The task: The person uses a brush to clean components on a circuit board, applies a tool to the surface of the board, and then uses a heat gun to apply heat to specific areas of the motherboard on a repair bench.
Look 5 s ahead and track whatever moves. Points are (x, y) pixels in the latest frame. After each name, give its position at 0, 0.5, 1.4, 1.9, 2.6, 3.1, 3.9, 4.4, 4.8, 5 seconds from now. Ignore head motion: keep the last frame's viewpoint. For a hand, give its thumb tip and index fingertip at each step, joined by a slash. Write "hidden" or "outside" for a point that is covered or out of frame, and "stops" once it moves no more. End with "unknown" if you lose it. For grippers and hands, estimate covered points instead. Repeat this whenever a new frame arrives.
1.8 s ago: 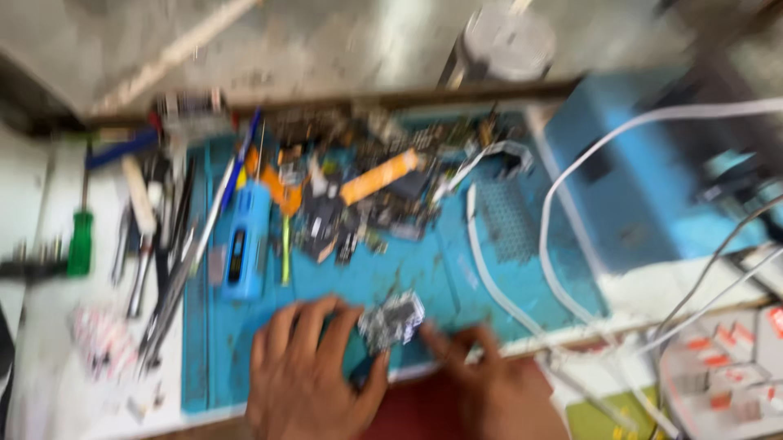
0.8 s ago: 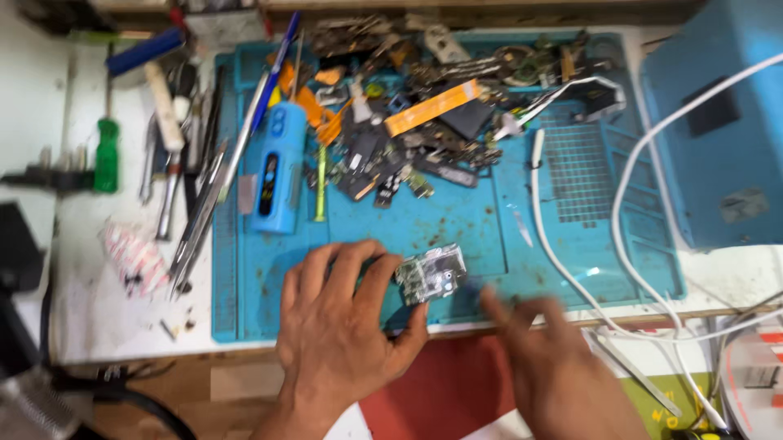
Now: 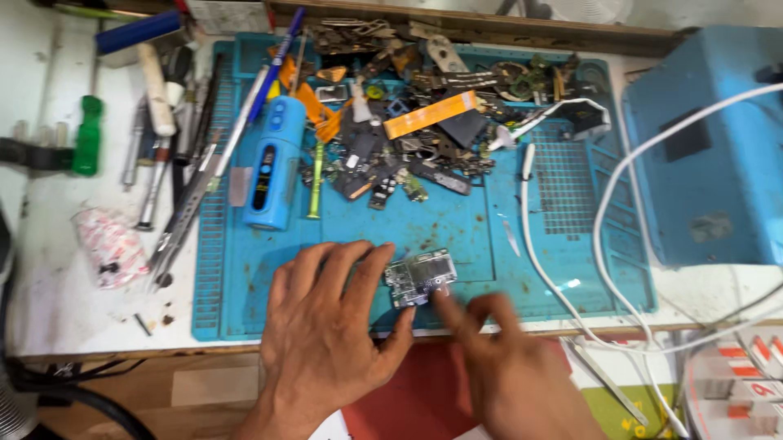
small green circuit board: (421, 276) (420, 275) (418, 272) (417, 279) (418, 278) (418, 280) (423, 281) (418, 281) (435, 292) (413, 273)
purple toothbrush: (436, 291) (433, 275) (429, 285) (405, 305) (426, 306) (448, 284) (458, 288) (455, 280) (458, 285) (431, 269)
left hand: (405, 313)/(383, 247) (404, 309)/(387, 243) (395, 301)/(380, 243) (394, 316)/(393, 249) (402, 312)/(391, 249) (402, 310)/(393, 248) (405, 312)/(400, 252) (403, 310)/(390, 250) (417, 317)/(403, 265) (395, 306)/(380, 250)
right hand: (475, 355)/(445, 287) (491, 344)/(455, 287) (464, 353)/(433, 293) (474, 366)/(429, 307) (472, 361)/(442, 303) (484, 359)/(469, 296) (476, 351)/(461, 295) (482, 345)/(460, 285) (521, 328)/(467, 274) (493, 313)/(449, 264)

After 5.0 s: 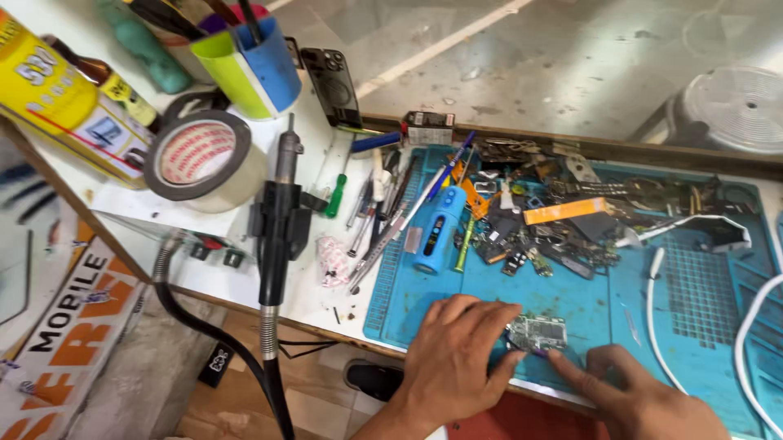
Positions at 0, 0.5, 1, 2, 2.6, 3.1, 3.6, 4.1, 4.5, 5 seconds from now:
purple toothbrush: (542, 352) (549, 331) (550, 360) (551, 338) (569, 343) (571, 367) (543, 360) (524, 359) (546, 362) (521, 377)
right hand: (606, 416)/(561, 351) (583, 348)/(580, 333) (594, 432)/(558, 368) (580, 407)/(558, 345) (573, 410)/(561, 351) outside/(584, 380) (563, 422)/(548, 363) (568, 436)/(535, 361) (569, 427)/(557, 372) outside/(536, 382)

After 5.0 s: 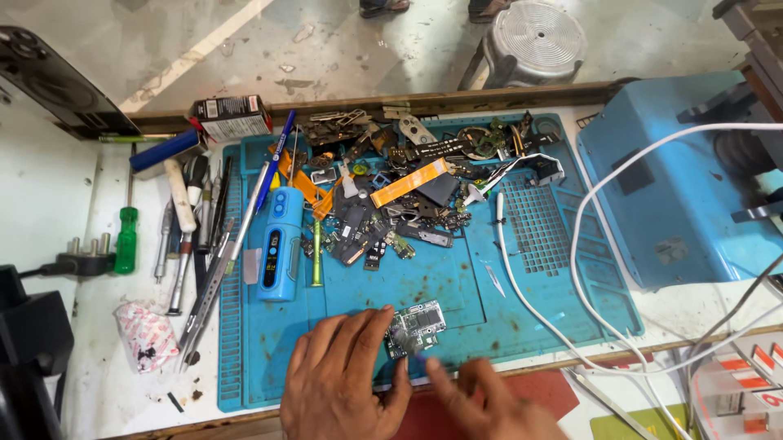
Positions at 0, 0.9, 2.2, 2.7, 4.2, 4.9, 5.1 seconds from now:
purple toothbrush: (418, 356) (439, 320) (426, 346) (430, 326) (375, 363) (393, 338) (401, 348)
left hand: (400, 361)/(383, 303) (402, 366)/(385, 308) (405, 364)/(386, 307) (401, 366)/(385, 310) (384, 391)/(389, 362) (368, 381)/(364, 350) (382, 400)/(382, 354)
right hand: (474, 401)/(432, 356) (485, 394)/(456, 327) (471, 414)/(442, 347) (486, 397)/(449, 331) (406, 393)/(400, 385) (445, 317)/(422, 291) (443, 311)/(429, 283)

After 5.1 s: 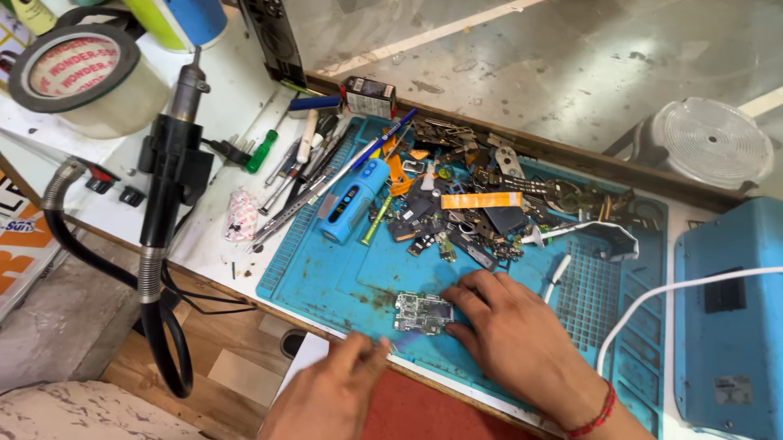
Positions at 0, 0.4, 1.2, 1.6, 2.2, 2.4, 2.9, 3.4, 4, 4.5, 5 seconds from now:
purple toothbrush: (399, 341) (379, 311) (405, 336) (385, 317) (391, 325) (399, 325) (393, 324) (399, 321) (416, 335) stops
left hand: (360, 371)/(381, 336) (356, 360)/(367, 334) (366, 370)/(383, 342) (361, 360)/(374, 335) (358, 371)/(373, 342) (358, 368)/(374, 338) (358, 366)/(374, 341) (365, 365)/(380, 340) (366, 368)/(383, 339) (370, 366)/(390, 337) (379, 361)/(393, 337)

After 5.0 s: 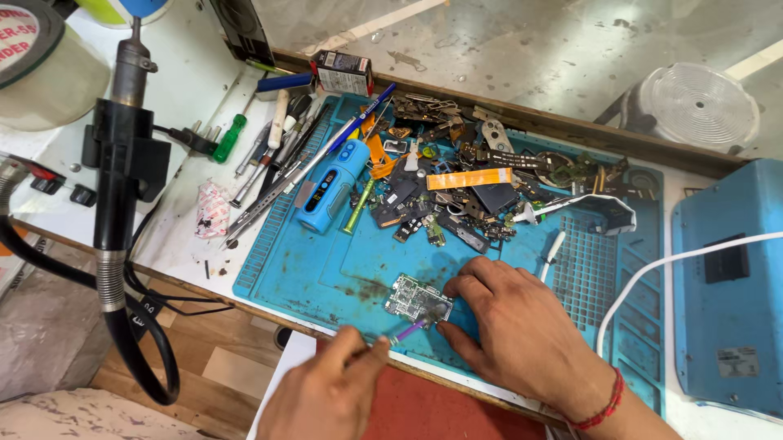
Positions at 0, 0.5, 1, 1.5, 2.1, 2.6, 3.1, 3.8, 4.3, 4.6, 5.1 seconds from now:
purple toothbrush: (407, 331) (385, 319) (392, 326) (406, 340) (378, 318) (376, 306) (376, 308) (388, 325) (380, 322) (376, 313) (380, 312)
left hand: (367, 362)/(381, 335) (356, 353)/(370, 328) (363, 359)/(374, 331) (368, 365)/(382, 340) (348, 361)/(364, 335) (351, 355)/(363, 335) (351, 357)/(365, 335) (362, 366)/(375, 342) (356, 364)/(369, 341) (347, 361)/(360, 332) (350, 363)/(368, 338)
right hand: (445, 328)/(448, 293) (443, 330)/(450, 299) (442, 331)/(448, 299) (444, 331)/(448, 299) (427, 328)/(435, 283) (438, 334)/(440, 291) (443, 329)/(447, 296) (454, 331)/(451, 297) (452, 332)/(445, 298) (452, 335)/(445, 298) (454, 331)/(448, 292)

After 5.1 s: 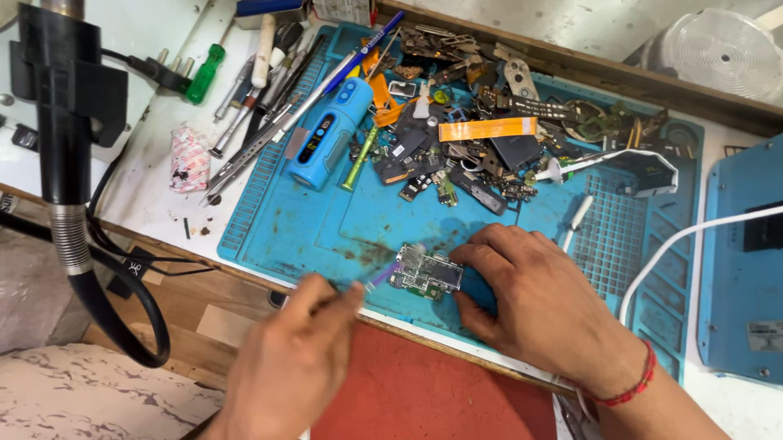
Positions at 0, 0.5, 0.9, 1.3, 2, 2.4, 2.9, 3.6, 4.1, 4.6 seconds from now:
purple toothbrush: (382, 276) (371, 263) (403, 293) (384, 277) (389, 274) (406, 303) (380, 291) (395, 304) (374, 284) (357, 288)
left hand: (348, 330)/(368, 303) (342, 315)/(354, 289) (358, 325)/(374, 298) (346, 325)/(361, 296) (357, 326)/(373, 300) (355, 343)/(374, 311) (344, 331)/(362, 308) (344, 340)/(369, 307) (337, 339)/(357, 315) (309, 338)/(332, 303)
right hand: (464, 300)/(459, 257) (462, 301)/(455, 260) (465, 301)/(460, 261) (459, 302)/(454, 261) (460, 303)/(458, 261) (461, 303)/(457, 263) (440, 313)/(448, 256) (443, 310)/(456, 263) (454, 311)/(457, 261) (453, 302)/(459, 265)

